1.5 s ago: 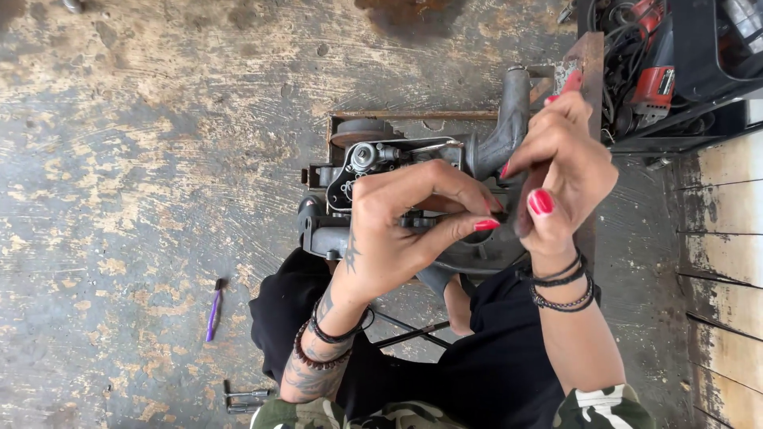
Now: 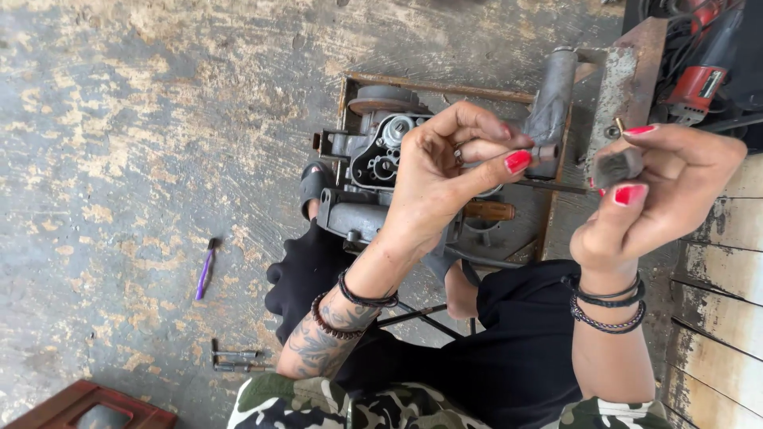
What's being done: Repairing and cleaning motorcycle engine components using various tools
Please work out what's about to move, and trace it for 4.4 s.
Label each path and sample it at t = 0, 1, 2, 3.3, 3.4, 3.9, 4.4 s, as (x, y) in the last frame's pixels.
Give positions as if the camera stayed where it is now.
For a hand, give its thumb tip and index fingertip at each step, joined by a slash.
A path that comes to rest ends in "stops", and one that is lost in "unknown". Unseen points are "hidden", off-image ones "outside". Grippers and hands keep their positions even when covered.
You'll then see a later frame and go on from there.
red-handled wire brush: (619, 167) (572, 167) (609, 184) (565, 216) (559, 219) (556, 217) (543, 236)
small metal bolt: (533, 154) (530, 170) (518, 199) (517, 203) (515, 202) (516, 215) (515, 219)
left hand: (522, 165)/(504, 143) (526, 186)/(526, 151) (512, 213)/(505, 166) (508, 198)/(498, 165) (505, 198)/(492, 164) (514, 207)/(504, 181) (514, 212)/(502, 193)
right hand: (631, 180)/(644, 136) (573, 176)/(596, 164) (605, 187)/(630, 168) (579, 222)/(579, 199) (575, 227)/(569, 202) (567, 219)/(570, 196) (565, 243)/(554, 224)

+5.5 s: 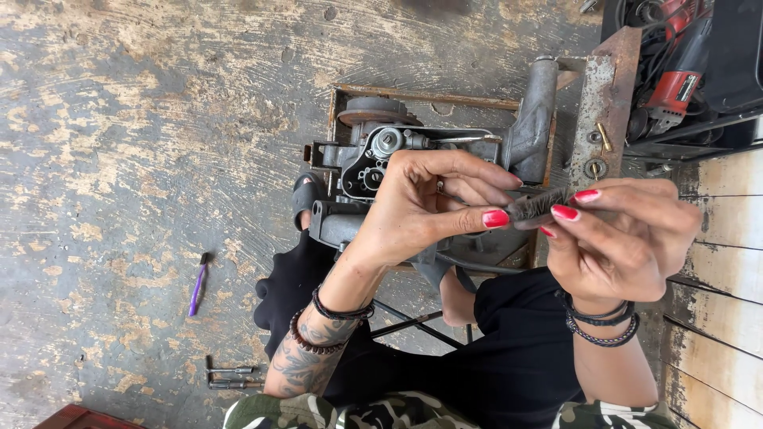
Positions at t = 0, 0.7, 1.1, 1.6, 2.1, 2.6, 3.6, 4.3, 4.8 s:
red-handled wire brush: (544, 212) (536, 209) (546, 200) (531, 211) (549, 196) (553, 212) outside outside outside
small metal bolt: (507, 209) (509, 200) (510, 196) (506, 195) (500, 178) (502, 182) outside outside outside
left hand: (505, 221)/(512, 184) (507, 215)/(521, 178) (504, 217)/(512, 185) (501, 211)/(514, 173) (499, 197)/(511, 157) (506, 211)/(509, 160) outside outside outside
right hand: (554, 225)/(569, 212) (538, 221)/(560, 202) (550, 208)/(572, 190) (532, 216)/(552, 204) (559, 210)/(565, 183) (557, 226)/(556, 192) outside outside unknown

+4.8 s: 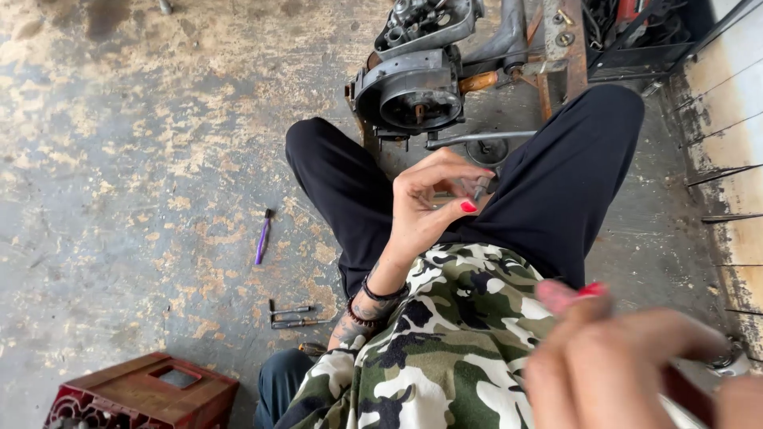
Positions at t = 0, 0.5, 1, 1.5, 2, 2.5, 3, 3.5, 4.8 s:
red-handled wire brush: (662, 332) (721, 354) (529, 224) (531, 221) (532, 223) (541, 231) (541, 219) (531, 238) (541, 240)
small metal bolt: (476, 188) (471, 192) (494, 218) (498, 213) (497, 218) (508, 222) (508, 222) (496, 234) (499, 236)
left hand: (478, 202)/(487, 177) (480, 205)/(481, 173) (496, 234)/(504, 198) (500, 230)/(504, 194) (497, 234)/(505, 199) (509, 234)/(522, 201) (501, 232)/(521, 201) (510, 244)/(496, 151) (493, 241)/(497, 229)

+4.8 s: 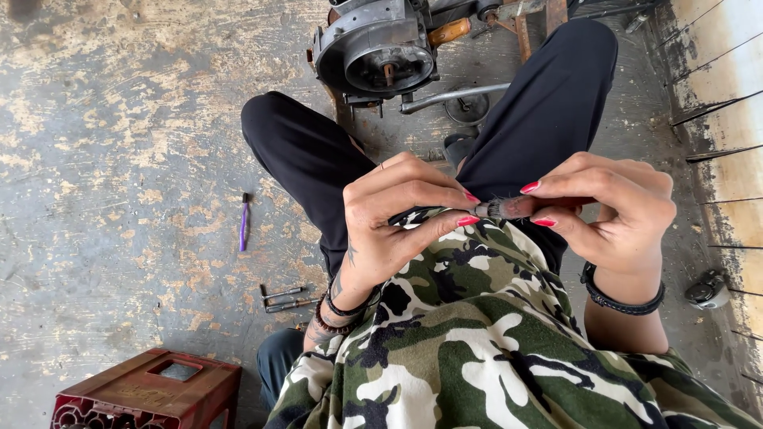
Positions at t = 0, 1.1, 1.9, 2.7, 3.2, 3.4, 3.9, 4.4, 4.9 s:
red-handled wire brush: (525, 206) (532, 210) (523, 175) (496, 206) (512, 173) (491, 211) (518, 188) (511, 192) (519, 210)
small metal bolt: (476, 211) (466, 209) (447, 208) stops
left hand: (469, 218)/(473, 203) (456, 213)/(454, 204) (446, 218)/(420, 212) (457, 212)/(429, 209) (449, 215)/(420, 217) (449, 214)/(425, 215) (450, 218)/(427, 220) stops
right hand: (535, 212)/(541, 190) (525, 216)/(542, 195) (531, 193)/(548, 173) (515, 208)/(529, 190) (518, 198)/(537, 187) (503, 222)/(521, 205) (529, 198)/(547, 180) (517, 196)/(531, 178) (523, 206)/(537, 192)

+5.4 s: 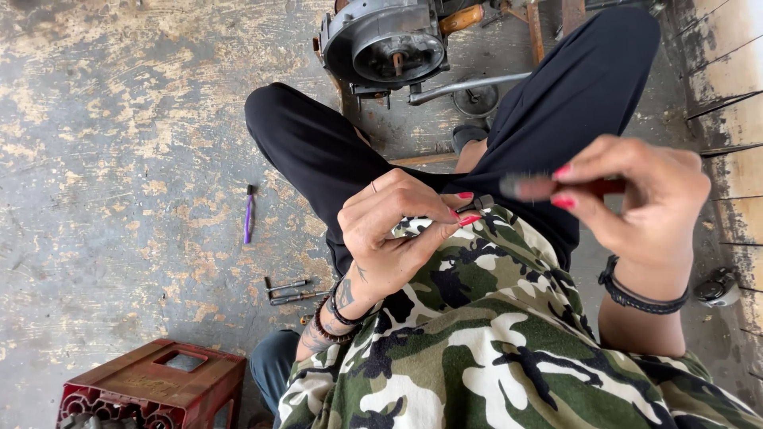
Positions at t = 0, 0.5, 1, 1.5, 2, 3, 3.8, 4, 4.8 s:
red-handled wire brush: (544, 187) (530, 192) (532, 192) (541, 187) (524, 187) (524, 205) (520, 205) (538, 214) (518, 221)
small metal bolt: (472, 206) (466, 199) (469, 201) (475, 196) (470, 191) (479, 210) (467, 212) (467, 215) (479, 221)
left hand: (463, 212)/(448, 219) (457, 205)/(446, 215) (463, 206)/(447, 220) (469, 203)/(445, 212) (470, 201)/(444, 190) (482, 227)/(484, 185) (474, 237)/(469, 192) (473, 237)/(469, 193) (487, 240)/(483, 197)
right hand: (549, 193)/(563, 176) (534, 206)/(549, 187) (536, 194)/(558, 183) (546, 190)/(568, 176) (529, 185)/(555, 175) (533, 204)/(549, 186) (526, 204)/(544, 189) (541, 210)/(557, 189) (520, 226)/(545, 201)

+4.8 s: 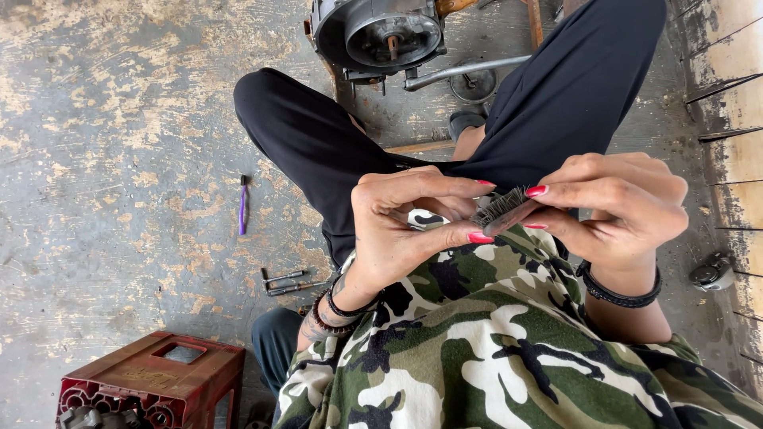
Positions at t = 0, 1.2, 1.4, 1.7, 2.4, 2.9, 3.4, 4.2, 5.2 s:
red-handled wire brush: (519, 212) (521, 213) (529, 203) (531, 202) (534, 210) (547, 172) (552, 196) (551, 211) (530, 210)
left hand: (487, 233)/(483, 188) (482, 228)/(481, 184) (484, 232)/(482, 186) (485, 235)/(484, 188) (483, 219)/(492, 184) (476, 209)/(492, 173) (476, 208)/(467, 164) (476, 206)/(464, 177) (474, 210)/(463, 198)
right hand: (521, 218)/(546, 192) (535, 211)/(546, 189) (541, 207)/(550, 184) (539, 204)/(549, 182) (548, 201)/(557, 185) (556, 181)/(565, 164) (557, 198)/(572, 175) (575, 200)/(578, 176) (539, 204)/(551, 185)

